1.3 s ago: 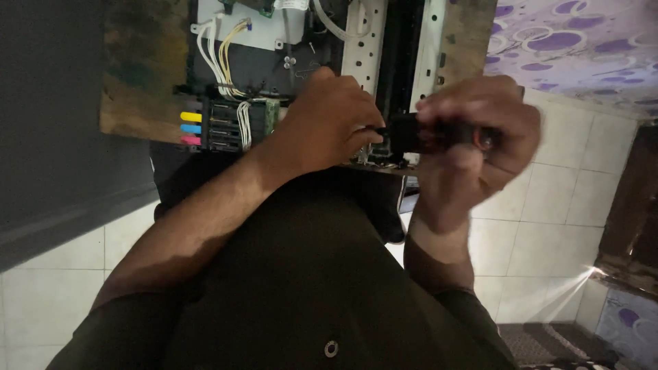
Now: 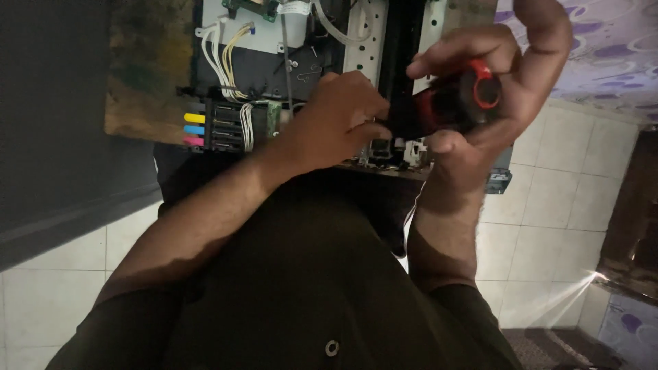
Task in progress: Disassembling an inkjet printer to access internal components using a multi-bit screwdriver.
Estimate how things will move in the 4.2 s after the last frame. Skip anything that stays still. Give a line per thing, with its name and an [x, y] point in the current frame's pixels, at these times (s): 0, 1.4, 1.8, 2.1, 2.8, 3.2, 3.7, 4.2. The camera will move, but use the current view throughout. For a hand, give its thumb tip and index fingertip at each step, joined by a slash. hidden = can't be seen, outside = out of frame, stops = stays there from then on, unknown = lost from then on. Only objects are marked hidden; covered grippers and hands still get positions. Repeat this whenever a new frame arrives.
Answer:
black and red multi-bit screwdriver: [448, 103] [436, 114] [454, 110] [449, 102] [442, 132] [422, 104] [430, 108] [528, 144]
left hand: [390, 135]/[388, 128] [392, 145]/[391, 115] [389, 142]/[380, 131] [383, 134]/[390, 128] [355, 132]/[359, 128] [366, 124]/[375, 112] [349, 133]/[365, 121] [352, 123]/[355, 118]
right hand: [437, 145]/outside [423, 115]/[500, 37] [410, 126]/[515, 22] [410, 111]/[517, 16] [412, 166]/[458, 96] [367, 134]/[409, 47] [392, 126]/[400, 75] [523, 156]/[554, 110]

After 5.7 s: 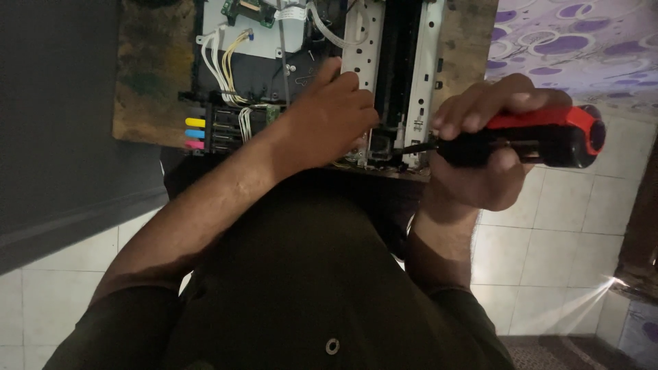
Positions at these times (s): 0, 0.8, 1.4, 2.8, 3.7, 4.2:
black and red multi-bit screwdriver: [514, 139] [498, 137] [495, 137] [483, 136] [510, 134] [498, 157]
left hand: [357, 139]/[367, 120] [366, 133]/[368, 126] [365, 139]/[369, 124] [297, 80]/[300, 68] [388, 177]/[396, 160] [368, 194]/[400, 121]
right hand: [503, 150]/[522, 104] [489, 143]/[501, 101] [487, 145]/[500, 103] [468, 143]/[483, 103] [540, 136]/[533, 92] [500, 173]/[469, 133]

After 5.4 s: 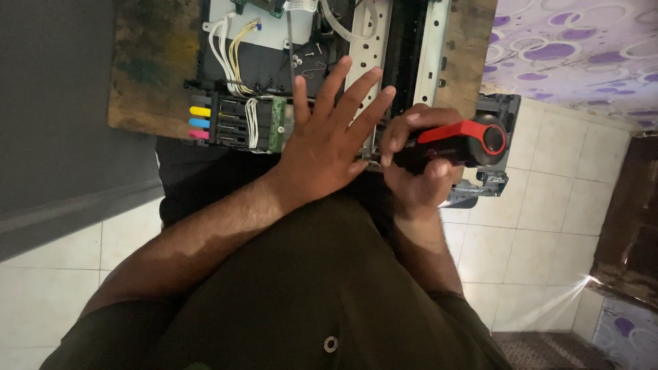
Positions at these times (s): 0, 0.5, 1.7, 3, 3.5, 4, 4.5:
black and red multi-bit screwdriver: [454, 145] [453, 145] [435, 164] [445, 161] [445, 170] [449, 164] [448, 154]
left hand: [366, 155]/[387, 92] [369, 161]/[388, 93] [373, 171]/[389, 145] [390, 168]/[384, 154] [398, 174]/[394, 164] [395, 171]/[392, 162] [384, 168]/[384, 156]
right hand: [442, 162]/[414, 123] [438, 166]/[413, 122] [420, 188]/[396, 165] [435, 228]/[502, 125] [437, 207]/[529, 90] [441, 208]/[510, 92] [416, 197]/[501, 90]

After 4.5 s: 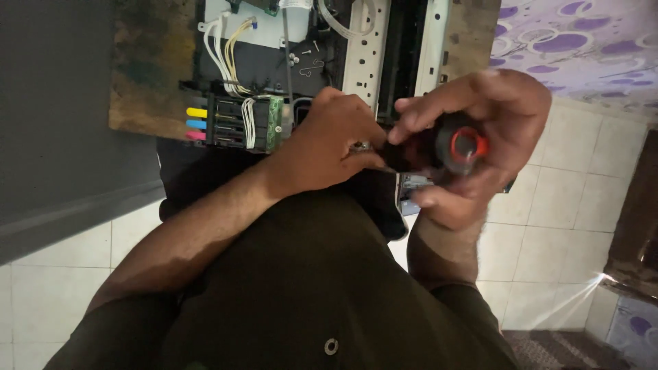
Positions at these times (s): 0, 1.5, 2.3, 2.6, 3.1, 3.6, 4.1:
black and red multi-bit screwdriver: [440, 147] [428, 164] [451, 187] [441, 180] [430, 188] [441, 182] [457, 183]
left hand: [381, 165]/[380, 153] [386, 174]/[390, 159] [373, 158]/[366, 164] [379, 162]/[374, 163] [376, 161]/[390, 158] [368, 167]/[374, 153] [363, 155]/[370, 159]
right hand: [410, 191]/[489, 81] [431, 228]/[484, 82] [441, 235]/[473, 153] [473, 195]/[421, 153] [439, 220]/[418, 174] [451, 231]/[467, 157] [529, 186]/[475, 150]

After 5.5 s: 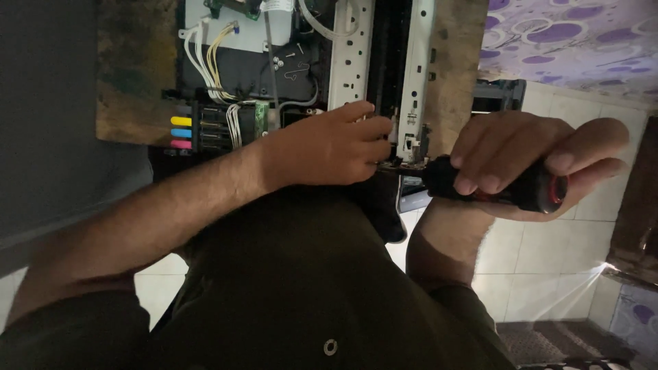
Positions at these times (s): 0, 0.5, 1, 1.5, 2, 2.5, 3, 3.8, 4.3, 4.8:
black and red multi-bit screwdriver: [491, 185] [487, 184] [489, 183] [488, 185] [491, 186] [496, 172] [411, 138] [366, 127] [368, 141] [293, 98]
left hand: [358, 157]/[358, 160] [362, 158]/[360, 161] [353, 152]/[358, 158] [354, 156]/[360, 165] [296, 77]/[298, 70] [283, 69]/[293, 60] [384, 189]/[396, 156] [335, 186]/[347, 125] [339, 195]/[357, 157] [276, 185]/[285, 95]
right hand: [622, 174]/[564, 169] [614, 169]/[561, 169] [618, 169]/[564, 165] [612, 169]/[563, 169] [619, 169]/[574, 162] [613, 149]/[582, 141] [504, 122]/[523, 60] [422, 155]/[425, 144] [431, 159]/[426, 151] [441, 145]/[447, 142]

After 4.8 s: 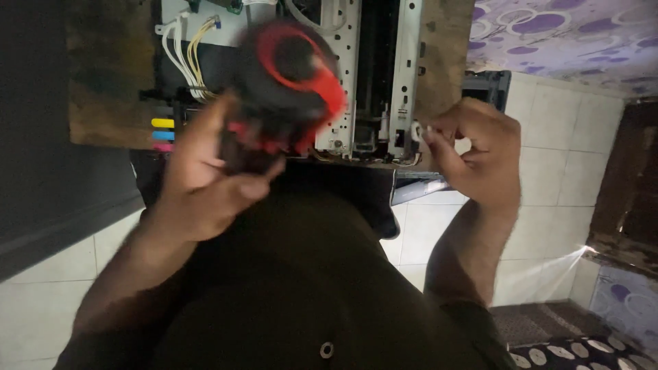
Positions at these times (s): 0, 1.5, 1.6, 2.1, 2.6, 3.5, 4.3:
black and red multi-bit screwdriver: [280, 98] [516, 141] [539, 142] [557, 143] [555, 145] [523, 155] [511, 165]
small metal bracket: [418, 132] [276, 73] [276, 73] [279, 75] [282, 76] hidden [285, 73]
left hand: [266, 188]/[271, 95] [374, 212]/[406, 147] [352, 160]/[363, 117] [286, 90]/[287, 76] [281, 79]/[279, 73] [312, 131]/[325, 119] [324, 135]/[333, 136]
right hand: [431, 139]/[437, 135] [510, 163]/[500, 119] [535, 162]/[532, 113] [557, 161]/[568, 116] [558, 162]/[567, 118] [481, 167]/[506, 123] [459, 177]/[485, 132]

